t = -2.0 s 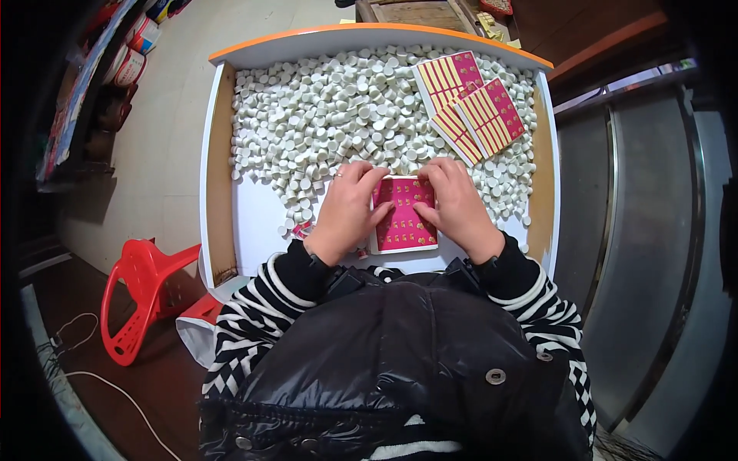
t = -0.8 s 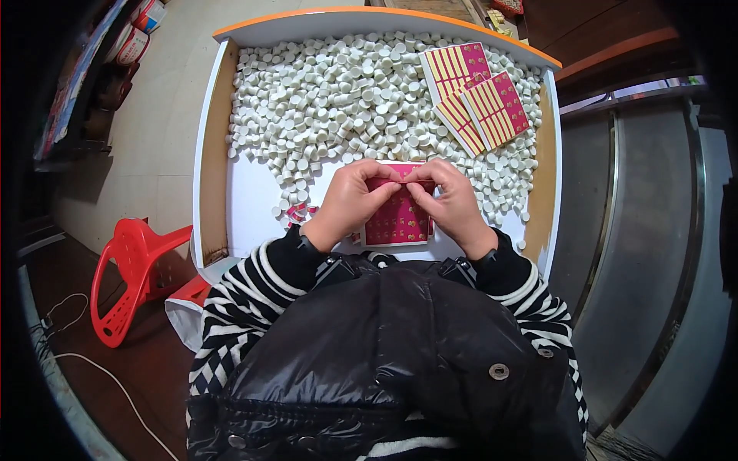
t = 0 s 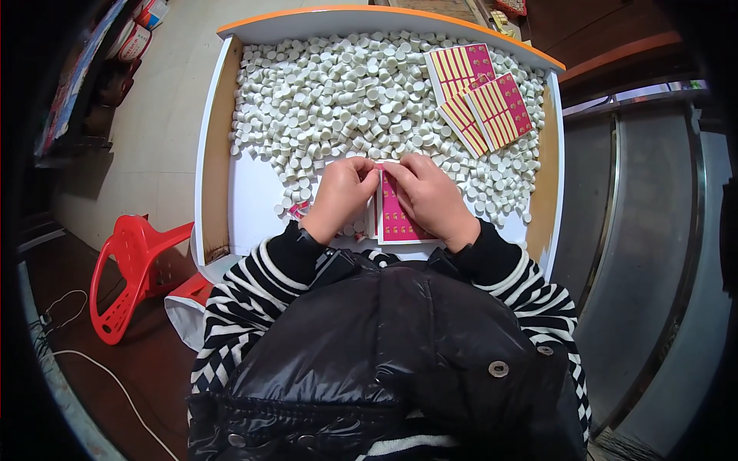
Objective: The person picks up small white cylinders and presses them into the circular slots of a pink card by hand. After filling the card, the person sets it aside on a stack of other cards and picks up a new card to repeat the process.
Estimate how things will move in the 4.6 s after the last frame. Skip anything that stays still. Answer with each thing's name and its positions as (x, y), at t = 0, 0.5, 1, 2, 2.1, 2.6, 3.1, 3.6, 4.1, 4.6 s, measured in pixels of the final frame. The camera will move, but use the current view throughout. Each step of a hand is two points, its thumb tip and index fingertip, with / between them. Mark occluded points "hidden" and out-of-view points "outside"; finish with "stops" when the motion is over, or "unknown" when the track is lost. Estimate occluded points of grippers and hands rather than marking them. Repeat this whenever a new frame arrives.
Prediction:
pink sticker sheet: (402, 210) (392, 210) (419, 229) stops
small white cylinder: hidden hidden hidden (365, 171) (374, 177) (385, 185) (393, 180) (394, 172) (403, 164) (384, 176)
pink sticker strip: (396, 186) (402, 180) (409, 174) (399, 178) (399, 174) (391, 180) (392, 179) (394, 172) (400, 165) hidden
left hand: (377, 169)/(373, 172) (373, 169)/(370, 171) (372, 158)/(369, 151) (366, 181)/(360, 169) (375, 186)/(369, 173) (383, 190)/(386, 176) (393, 192)/(389, 171) (387, 177)/(391, 160) (405, 180)/(403, 150) (377, 167)/(376, 164)
right hand: (398, 189)/(389, 166) (393, 194)/(387, 174) (411, 201)/(425, 170) (426, 174)/(438, 168) (417, 178)/(439, 174) (395, 186)/(431, 185) (408, 172)/(419, 175) (411, 173)/(418, 172) (421, 163)/(420, 173) (388, 182)/(404, 178)

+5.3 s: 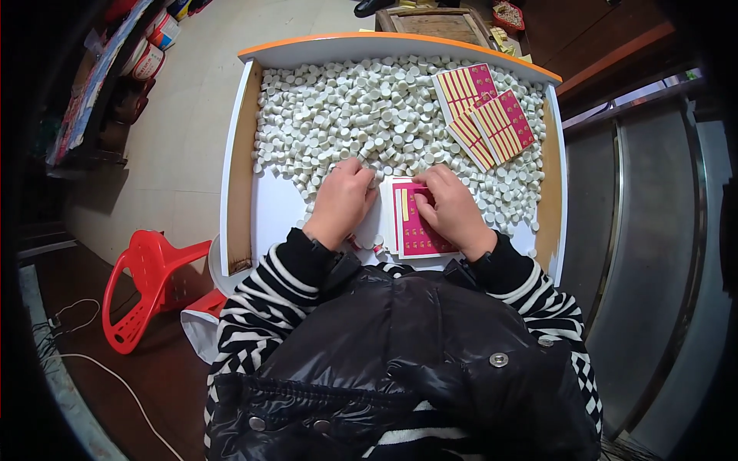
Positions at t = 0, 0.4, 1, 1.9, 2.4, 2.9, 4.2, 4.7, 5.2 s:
pink sticker sheet: (416, 221) (421, 225) (440, 227) (440, 227) (440, 227) (440, 227) (427, 218) (438, 218) (443, 226)
small white cylinder: hidden (400, 195) (405, 192) (419, 195) (420, 184) (429, 181) hidden hidden hidden
small white cylinder: hidden hidden hidden hidden hidden hidden (395, 186) (417, 186) (420, 193)
left hand: (373, 187)/(372, 176) (398, 198)/(397, 192) (409, 200)/(403, 188) (422, 203)/(416, 185) (416, 189)/(418, 174) (423, 180)/(422, 167) (391, 189)/(387, 181) (418, 191)/(415, 183) (417, 199)/(417, 186)
right hand: (420, 195)/(420, 182) (417, 203)/(414, 187) (434, 197)/(454, 196) (427, 190)/(437, 189) (430, 189)/(441, 185) (432, 192)/(441, 185) (429, 197)/(430, 183) (439, 214)/(446, 204) (434, 195)/(463, 193)

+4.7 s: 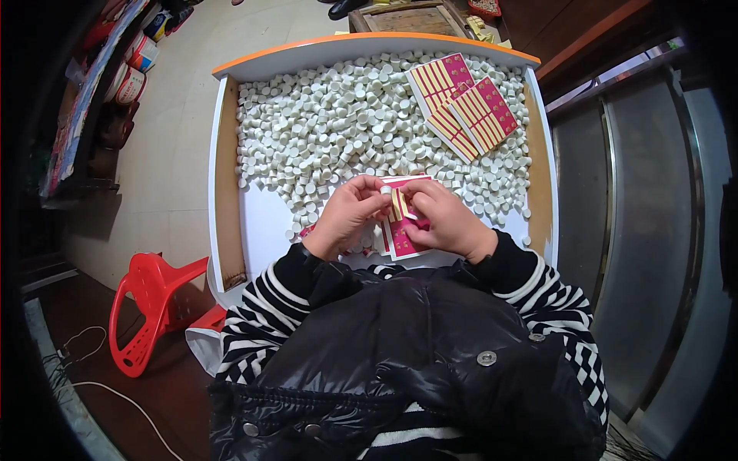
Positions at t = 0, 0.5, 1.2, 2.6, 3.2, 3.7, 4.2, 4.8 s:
pink sticker sheet: (409, 221) (408, 231) (408, 231) (408, 231) (408, 231) (404, 228) (406, 230) (412, 238)
small white cylinder: (385, 190) (381, 200) (386, 203) (371, 205) hidden hidden hidden hidden
left hand: (386, 196)/(384, 188) (379, 206)/(376, 193) (388, 212)/(380, 195) (365, 192)/(365, 193) (343, 188)/(340, 178) (343, 183)/(343, 180) (337, 188)/(344, 182) (365, 203)/(363, 185)
right hand: (410, 217)/(416, 207) (395, 200)/(426, 195) (396, 195)/(409, 194) (382, 199)/(391, 188) (411, 189)/(416, 182) (408, 201)/(406, 188) (412, 220)/(413, 210) (384, 193)/(413, 186)

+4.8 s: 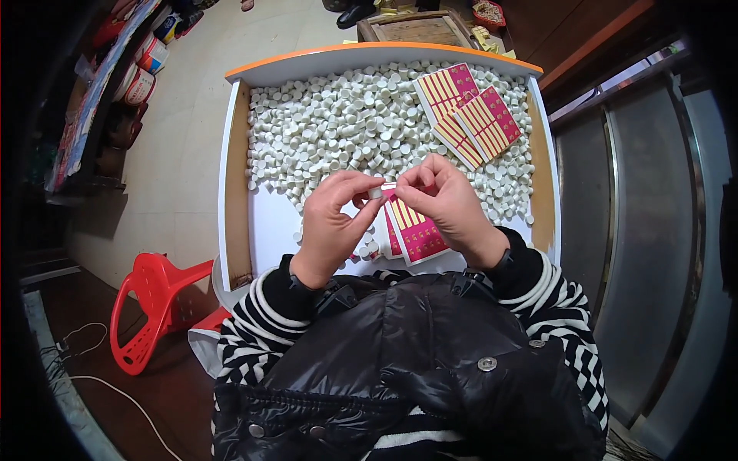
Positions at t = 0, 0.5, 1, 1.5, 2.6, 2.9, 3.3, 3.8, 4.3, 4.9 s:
pink sticker sheet: (419, 227) (419, 227) (419, 227) (419, 227) (419, 227) (419, 220) (417, 217) (424, 220) (434, 229) (434, 229)
small white cylinder: (375, 192) (389, 191) (390, 192) (395, 189) hidden hidden hidden hidden hidden hidden
left hand: (380, 200)/(379, 182) (393, 195)/(394, 181) (397, 203)/(392, 179) (392, 193)/(396, 175) (374, 201)/(371, 201) (368, 220)/(365, 213) (372, 182)/(365, 178) (398, 213)/(398, 204) (408, 208)/(406, 194) (396, 205)/(407, 192)
right hand: (399, 190)/(426, 184) (394, 190)/(426, 185) (402, 186)/(408, 186) (407, 191)/(419, 189) (416, 198)/(419, 188) (425, 201)/(424, 189) (416, 193)/(419, 185) (425, 211)/(427, 197) (429, 197)/(456, 195) (409, 205)/(437, 202)

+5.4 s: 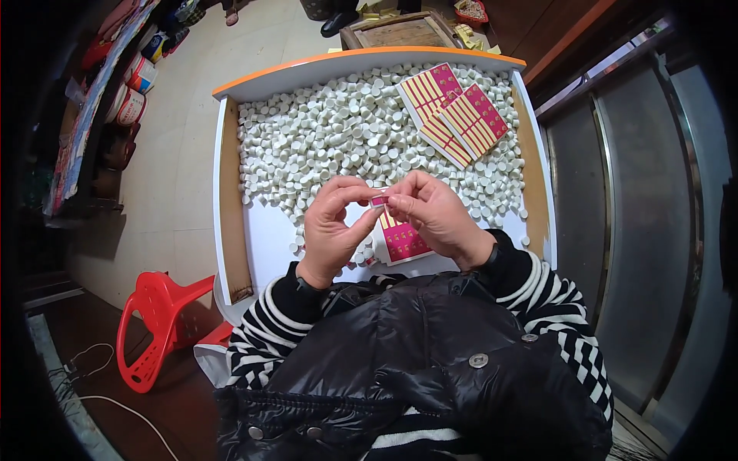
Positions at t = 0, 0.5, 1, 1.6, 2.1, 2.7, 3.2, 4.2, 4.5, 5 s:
pink sticker sheet: (404, 234) (404, 234) (404, 234) (400, 229) (395, 193) (361, 225) (344, 235) (368, 229) (386, 234) (385, 234)
left hand: (382, 214)/(379, 193) (387, 210)/(389, 191) (382, 202)/(382, 197) (359, 230)/(358, 225) (368, 219)/(368, 205) (340, 219)/(344, 210) (345, 201)/(346, 184) (352, 211)/(354, 209) (365, 210)/(368, 212) (381, 215)/(381, 208)
right hand: (393, 202)/(402, 197) (394, 203)/(403, 198) (386, 210)/(395, 193) (399, 213)/(396, 193) (414, 192)/(410, 176) (391, 185)/(388, 162) (370, 196)/(372, 196) (404, 199)/(407, 204) (409, 200)/(414, 196) (396, 212)/(394, 208)

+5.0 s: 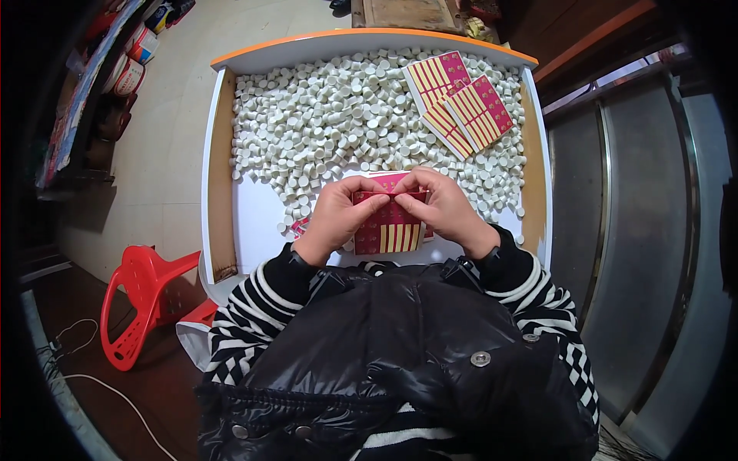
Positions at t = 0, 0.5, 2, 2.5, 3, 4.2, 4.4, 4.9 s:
pink sticker sheet: (389, 222) (387, 220) (522, 226) (520, 220) (476, 216) (368, 234) (370, 235) (379, 231)
left hand: (383, 201)/(383, 194) (375, 191)/(375, 181) (484, 181)/(494, 177) (482, 177)/(479, 171) (445, 179)/(436, 179) (354, 212)/(353, 200) stops
right hand: (400, 199)/(397, 195) (403, 196)/(394, 185) (517, 186)/(510, 180) (506, 201)/(510, 176) (466, 203)/(466, 175) (372, 217)/(369, 195) (380, 219)/(380, 202) (375, 202)/(396, 189)

